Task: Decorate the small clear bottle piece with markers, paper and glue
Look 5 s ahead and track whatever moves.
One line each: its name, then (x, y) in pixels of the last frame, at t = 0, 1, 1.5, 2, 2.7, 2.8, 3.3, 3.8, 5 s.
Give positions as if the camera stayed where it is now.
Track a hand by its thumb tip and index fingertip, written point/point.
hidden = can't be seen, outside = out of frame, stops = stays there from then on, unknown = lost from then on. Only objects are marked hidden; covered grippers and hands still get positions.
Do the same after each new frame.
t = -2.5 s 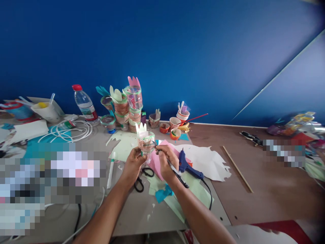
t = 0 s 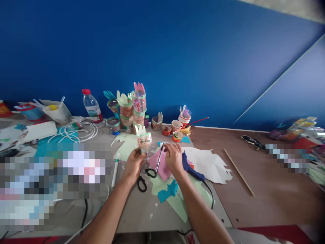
white marker with green band: (115, 171) hidden hidden (150, 149) (172, 162) (172, 164) (176, 162) (166, 167) (169, 183)

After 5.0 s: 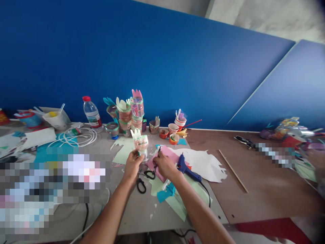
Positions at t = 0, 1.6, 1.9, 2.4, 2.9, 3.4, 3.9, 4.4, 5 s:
small clear bottle piece with paper petals: (141, 144) (149, 147) stops
black and white pen: (157, 160) (174, 158) (175, 161) stops
left hand: (144, 154)/(140, 150) (151, 158)/(146, 152) stops
right hand: (160, 163)/(154, 163) (165, 152)/(160, 151) stops

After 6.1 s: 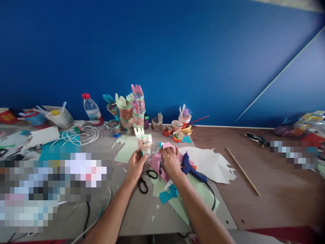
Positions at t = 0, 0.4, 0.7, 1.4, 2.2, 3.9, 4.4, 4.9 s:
left hand: (147, 154)/(144, 149) (146, 153)/(143, 149) (145, 153)/(141, 149) (143, 152)/(137, 147) (142, 155)/(139, 149) unknown
right hand: (165, 155)/(159, 150) (166, 154)/(159, 149) (169, 151)/(164, 151) (168, 154)/(161, 152) (184, 165)/(181, 171) (196, 188)/(188, 188) (176, 158)/(173, 149) (157, 160)/(153, 159)

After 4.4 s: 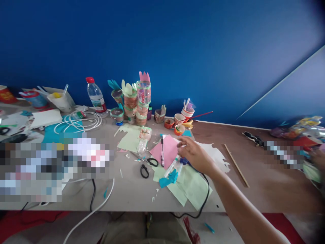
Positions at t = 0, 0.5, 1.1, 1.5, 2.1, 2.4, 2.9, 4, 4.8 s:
white marker with green band: (171, 167) (171, 167) (171, 167) (171, 167) (171, 167) (171, 167) (160, 139) (144, 135) (141, 136)
right hand: (179, 148)/(176, 140) (159, 149)/(156, 148) (167, 153)/(164, 152) (171, 142)/(170, 139) (177, 163)/(172, 164) (175, 159)/(171, 161) (168, 142)/(163, 139) (150, 148)/(146, 152) (147, 146)/(145, 146)

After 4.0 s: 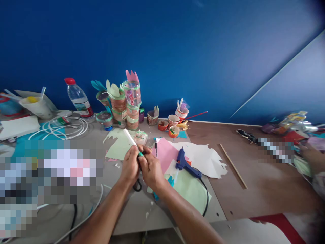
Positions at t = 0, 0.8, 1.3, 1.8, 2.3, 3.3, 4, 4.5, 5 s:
white marker with green band: (134, 143) (130, 144) (113, 135) (147, 155) (158, 159) (159, 143) (182, 152) (171, 158) (169, 158)
left hand: (137, 145)/(141, 151) (133, 143)/(138, 151) (108, 132)/(119, 141) (149, 163)/(148, 170) (152, 169)/(148, 178) (135, 148)/(132, 143) (140, 150)/(138, 142) (144, 153)/(140, 143) (144, 154)/(140, 144)
right hand: (141, 156)/(137, 161) (138, 155)/(136, 155) (149, 157)/(145, 164) (165, 147)/(163, 144) (163, 152)/(163, 155) (154, 141)/(154, 135) (177, 145)/(170, 144) (159, 150)/(156, 145) (158, 151)/(154, 146)

